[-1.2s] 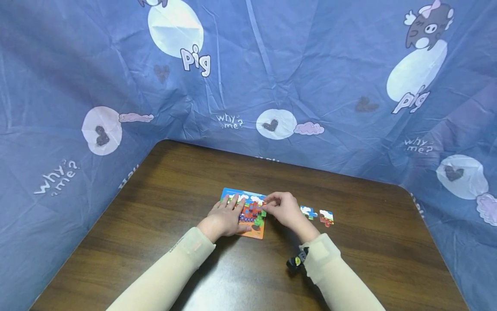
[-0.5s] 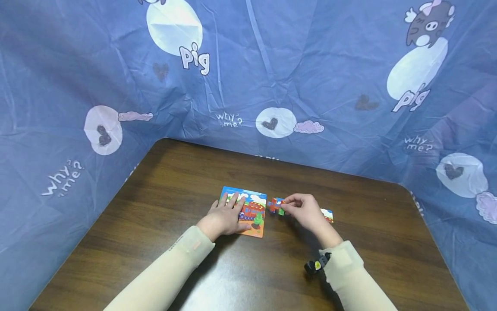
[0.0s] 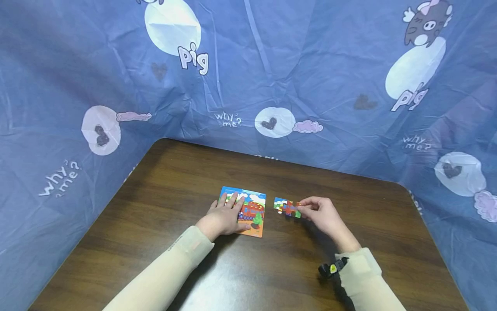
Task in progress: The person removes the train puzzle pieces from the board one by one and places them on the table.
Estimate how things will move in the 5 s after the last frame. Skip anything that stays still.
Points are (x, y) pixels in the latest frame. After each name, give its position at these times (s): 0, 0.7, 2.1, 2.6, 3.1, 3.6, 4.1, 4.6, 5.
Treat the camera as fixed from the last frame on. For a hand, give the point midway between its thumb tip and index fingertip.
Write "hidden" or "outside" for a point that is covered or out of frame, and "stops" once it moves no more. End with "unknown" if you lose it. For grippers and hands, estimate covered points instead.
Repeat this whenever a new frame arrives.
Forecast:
red and green puzzle piece: (290, 210) (315, 219) (327, 234) stops
right hand: (293, 205) (314, 213) (327, 228) (327, 229) (326, 221) (306, 208) (289, 203) (272, 202) (260, 204)

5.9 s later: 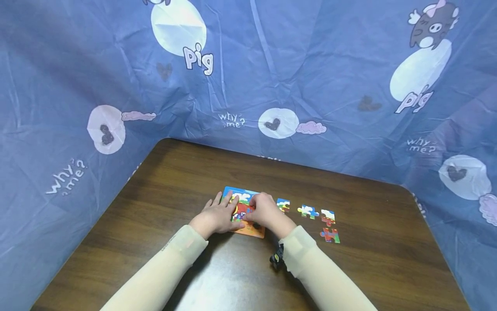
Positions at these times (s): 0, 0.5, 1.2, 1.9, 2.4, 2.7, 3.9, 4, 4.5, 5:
red puzzle piece with blue dotted wheels: (242, 212) (243, 211) (244, 209) (249, 209) (266, 212) (277, 215) (306, 230) stops
right hand: (245, 211) (245, 206) (244, 201) (253, 199) (268, 204) (278, 207) (304, 222) stops

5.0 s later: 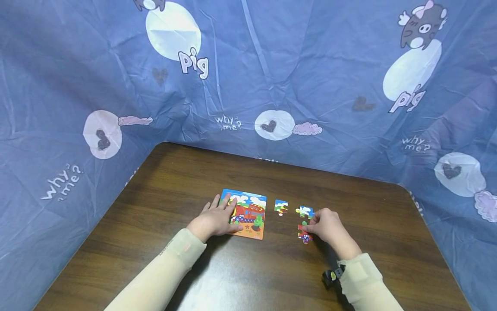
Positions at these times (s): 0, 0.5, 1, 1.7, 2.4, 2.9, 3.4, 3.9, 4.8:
right hand: (302, 225) (302, 225) (303, 220) (285, 208) (269, 204) (260, 205) (245, 207) (234, 208) (230, 207)

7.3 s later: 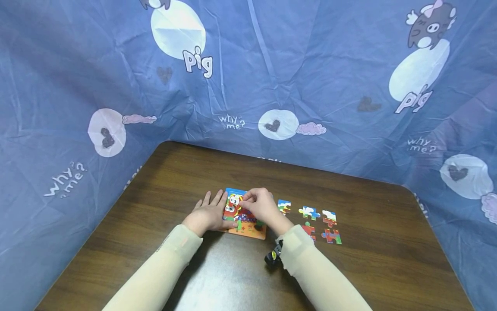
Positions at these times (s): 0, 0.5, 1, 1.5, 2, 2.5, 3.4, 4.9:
puzzle piece with train face: (235, 201) (256, 203) (272, 209) (281, 219) (283, 223) (282, 224) (281, 224) hidden
left hand: (230, 205) (231, 205) (231, 205) (231, 204) (231, 204) (231, 204) (231, 205) (244, 206)
right hand: (239, 200) (259, 203) (274, 209) (283, 215) (284, 218) (283, 220) (278, 217) (256, 222)

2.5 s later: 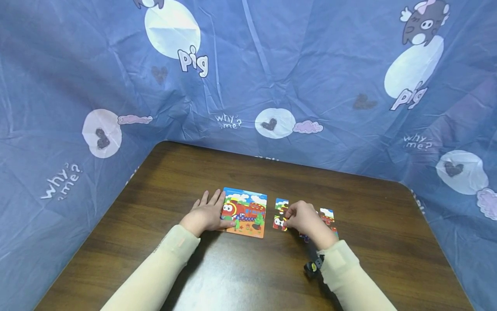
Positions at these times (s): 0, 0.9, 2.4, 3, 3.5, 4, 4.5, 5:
orange corner puzzle piece with cactus: (256, 228) (256, 228) (256, 228) (256, 228) (256, 228) (256, 227) (255, 224) (267, 221)
left hand: (229, 204) (228, 205) (241, 206) unknown
right hand: (281, 219) (276, 217) (254, 222) (253, 226) (252, 225) (254, 218) (255, 214) (266, 214)

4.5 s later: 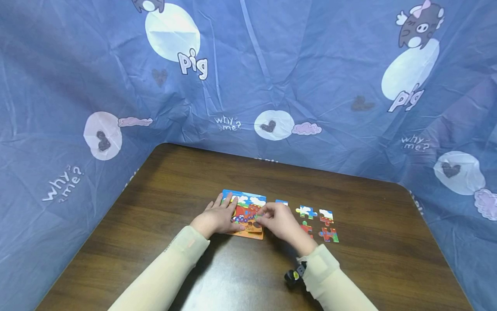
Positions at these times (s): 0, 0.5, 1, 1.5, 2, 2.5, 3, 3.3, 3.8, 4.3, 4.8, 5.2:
orange corner puzzle piece with cactus: (255, 225) (267, 222) (283, 226) (301, 233) (323, 248) (334, 254) (334, 256) (334, 257) (332, 257) (332, 257) (332, 257) hidden
right hand: (254, 215) (266, 215) (282, 219) (299, 225) (319, 237) (331, 246) (331, 246) (330, 246) (326, 232) (308, 216) (288, 211) (273, 207)

